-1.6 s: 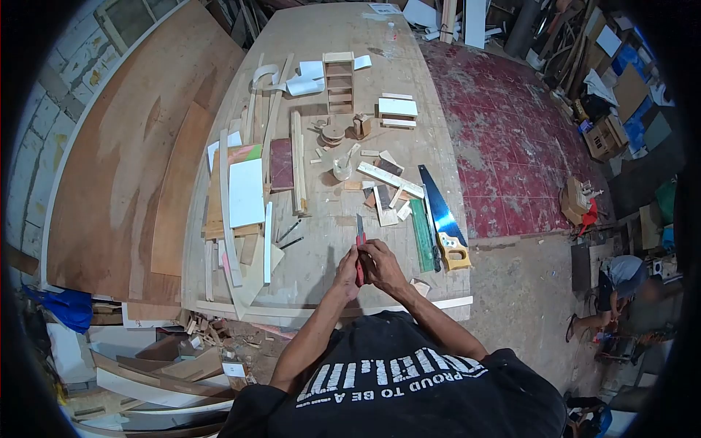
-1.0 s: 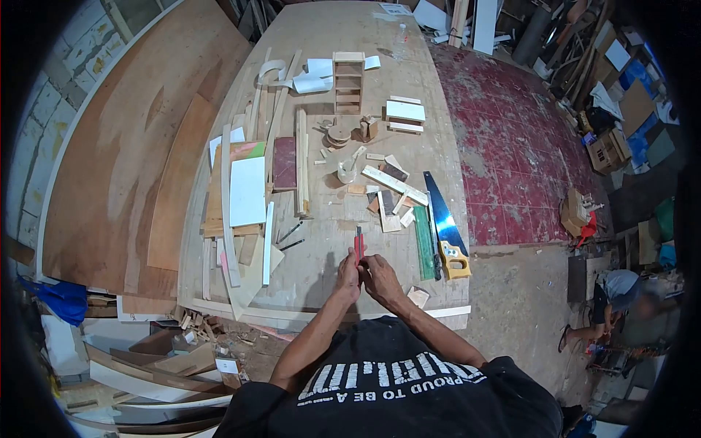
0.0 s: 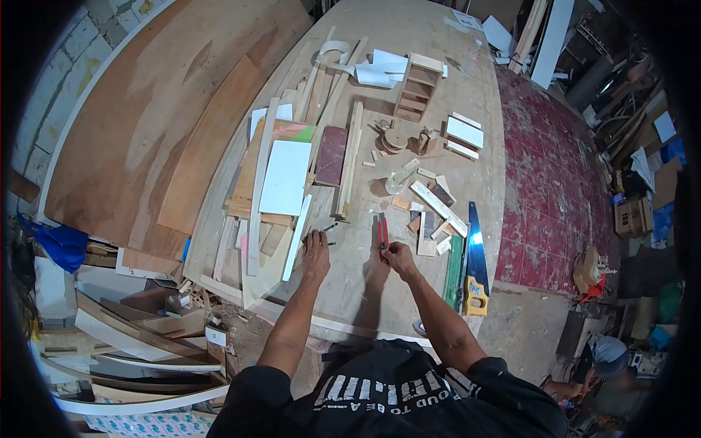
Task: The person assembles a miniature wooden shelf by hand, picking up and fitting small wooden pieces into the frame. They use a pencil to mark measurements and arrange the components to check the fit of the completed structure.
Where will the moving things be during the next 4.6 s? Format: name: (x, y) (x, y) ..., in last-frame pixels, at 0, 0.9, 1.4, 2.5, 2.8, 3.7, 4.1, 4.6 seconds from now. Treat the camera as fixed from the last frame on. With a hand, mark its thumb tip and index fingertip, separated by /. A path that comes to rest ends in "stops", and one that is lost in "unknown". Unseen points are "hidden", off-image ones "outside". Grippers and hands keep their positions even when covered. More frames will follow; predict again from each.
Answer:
red utility knife: (383, 233) (368, 199) stops
black pen and pencil pair: (328, 232) (328, 232) (328, 232) (353, 272) (365, 265) (377, 242) (393, 250) (397, 247)
green transparent ruler: (453, 270) (453, 270) (453, 270) (453, 270) (453, 269) (422, 262) (424, 247) (436, 251)
left hand: (320, 253)/(319, 232) (326, 239)/(329, 232) (339, 230)/(341, 225) (336, 279)/(335, 273) (347, 273)/(348, 267) (365, 251)/(362, 246) (376, 254)/(379, 249) (387, 246)/(390, 239)
right hand: (382, 250)/(383, 251) (415, 296)/(415, 296) (430, 302)/(432, 296) (449, 302)/(463, 294) (445, 305)/(457, 300) (449, 289)/(447, 288) (444, 281)/(443, 280) (436, 288)/(437, 281)

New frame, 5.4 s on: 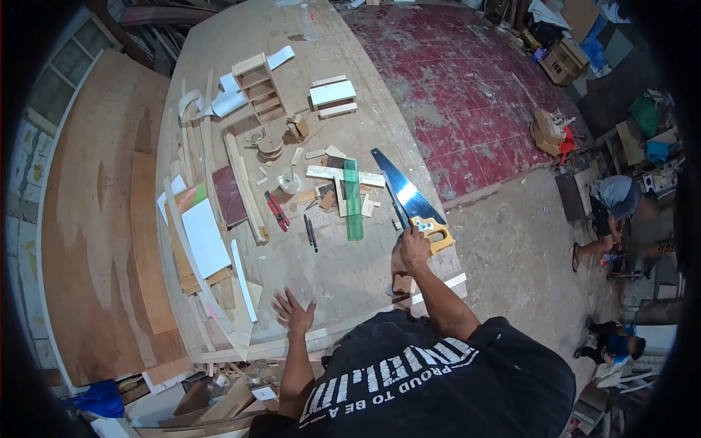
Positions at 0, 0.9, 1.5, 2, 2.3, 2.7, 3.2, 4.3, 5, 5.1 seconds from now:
dark pencil: hidden hidden (393, 209) (389, 211) (388, 209) (383, 212) (337, 227) (317, 238) stops
small square wooden block: (404, 285) (404, 285) (404, 285) (404, 285) (404, 285) (404, 285) (404, 285) (401, 282) (334, 303) (331, 306)
gray sandpaper piece: hidden hidden hidden hidden hidden hidden (391, 293) (396, 294) (328, 313) (324, 317)
right hand: (408, 241)/(409, 235) (406, 235)/(408, 230) (398, 223)/(400, 220) (390, 219)/(396, 216) (390, 216)/(395, 214) (387, 217)/(394, 212) (341, 231)/(345, 227) (403, 298)/(408, 275) (348, 318)/(342, 297) (344, 323)/(340, 301)

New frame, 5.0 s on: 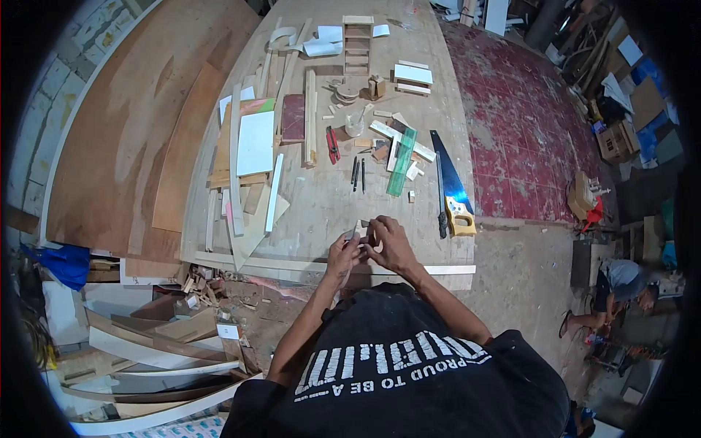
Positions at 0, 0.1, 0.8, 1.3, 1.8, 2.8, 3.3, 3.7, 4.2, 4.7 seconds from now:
small square wooden block: (359, 231) (356, 232) (381, 236) (387, 245) (369, 242) (368, 243) (372, 255) (355, 255) (324, 238) (422, 245)
gray sandpaper piece: (353, 235) (347, 237) (364, 243) (361, 246) (364, 240) (374, 235) (373, 268) (361, 248) (299, 265) (308, 241)
left hand: (357, 236)/(360, 235) (354, 236)/(356, 233) (370, 243)/(371, 230) (358, 245)/(357, 239) (371, 257)/(373, 239) (369, 250)/(372, 240) (368, 260)/(370, 245) (356, 261)/(356, 250) (293, 267)/(293, 264) (298, 243)/(292, 232)
right hand: (369, 247)/(373, 222) (365, 248)/(371, 223) (379, 250)/(384, 240) (387, 248)/(389, 246) (375, 256)/(375, 239) (373, 260)/(377, 245) (376, 257)/(379, 247) (365, 266)/(370, 247) (320, 240)/(327, 229) (423, 239)/(431, 240)

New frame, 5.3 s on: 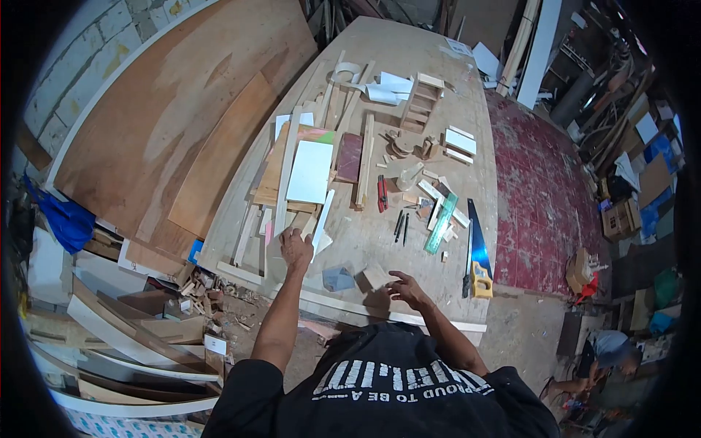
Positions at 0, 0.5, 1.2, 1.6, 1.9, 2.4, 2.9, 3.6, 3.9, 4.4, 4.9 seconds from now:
white-faced plywood panel: (310, 172) (311, 169) (313, 193) (396, 260) (413, 277) (425, 284) (413, 279) (415, 280) (412, 279) stops
long white edging strip: (342, 306) (342, 306) (342, 306) (342, 306) (342, 306) (342, 306) (342, 306) (342, 306) (342, 306) (342, 306) (371, 312)
left hand: (309, 237)/(299, 231) (328, 197)/(298, 181) (324, 208)/(316, 206) (381, 279)/(395, 277) (379, 297)/(378, 295) (337, 309)/(339, 301) (339, 314)/(342, 302) (386, 295)/(381, 281) (382, 291)/(374, 280) (380, 295)/(371, 286) (371, 311)/(367, 298)
right hand: (391, 284)/(388, 276) (427, 305)/(430, 298) (434, 289)/(436, 284) (409, 267)/(401, 266) (429, 278)/(426, 278) (428, 296)/(427, 296) (409, 301)/(405, 305) (439, 309)/(444, 297) (438, 305)/(443, 294) (437, 305)/(442, 295) (445, 317)/(447, 309)

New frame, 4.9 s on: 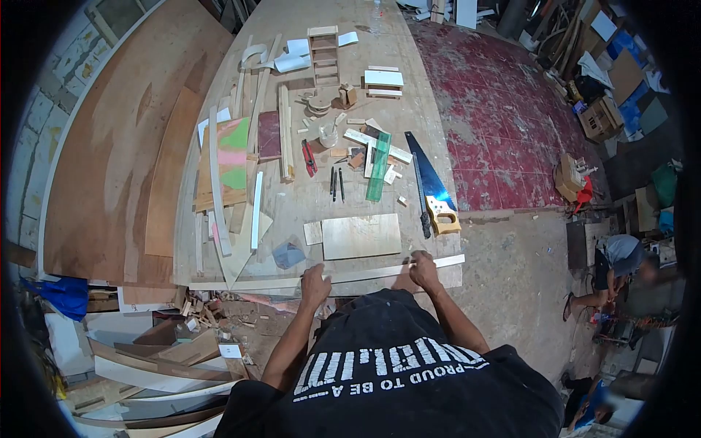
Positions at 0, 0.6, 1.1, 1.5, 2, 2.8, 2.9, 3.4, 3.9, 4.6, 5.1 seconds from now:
long white edging strip: (335, 278) (328, 283) (338, 284) (331, 288) (318, 298) (322, 287) (319, 284) (310, 270) stops
left hand: (327, 278)/(320, 266) (323, 289)/(322, 277) (320, 297)/(322, 282) (320, 301)/(309, 292) (326, 303)/(312, 299) (341, 290)/(332, 281) (339, 285)/(331, 276) (321, 272)/(315, 265) (306, 220)/(284, 208) (321, 219)/(279, 208) (321, 218)/(280, 205)
right hand: (409, 265)/(410, 255) (451, 259)/(460, 247) (472, 236)/(473, 233) (452, 214)/(456, 207) (456, 223)/(456, 225) (470, 251)/(470, 251) (468, 249)/(469, 249) (450, 256)/(450, 254) (445, 210)/(449, 205) (327, 38)/(325, 19) (326, 32)/(320, 23)

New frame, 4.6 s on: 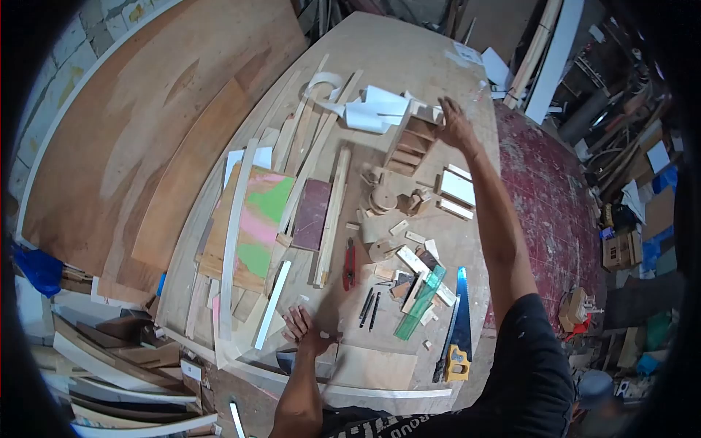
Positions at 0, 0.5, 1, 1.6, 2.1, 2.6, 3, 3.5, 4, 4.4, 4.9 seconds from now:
miniature wooden shelf: (414, 140) (415, 140) (456, 169) (375, 344) (387, 346) (373, 358) (354, 360) (342, 345) (340, 339) (350, 338) (345, 345)
small wooden drawer piece: hidden hidden hidden hidden (359, 368) (352, 388) (345, 403) (330, 400) (331, 425) (341, 421) (340, 419)
left hand: (340, 339)/(298, 309) (341, 340)/(299, 307) (342, 339)/(299, 306) (334, 355)/(332, 347) (324, 363)/(332, 350) (299, 393)/(321, 377) (324, 422)/(328, 387) (324, 419)/(319, 384) (322, 415)/(314, 378) (331, 416)/(322, 378) (330, 428)/(321, 387)
right hand: (431, 126)/(440, 99) (435, 120)/(431, 101) (495, 136)/(497, 94) (403, 352)/(417, 315) (439, 365)/(439, 348) (436, 342)/(430, 325) (383, 341)/(396, 304) (346, 409)/(341, 393) (354, 436)/(346, 427) (358, 431)/(356, 424) (356, 427)/(357, 417)

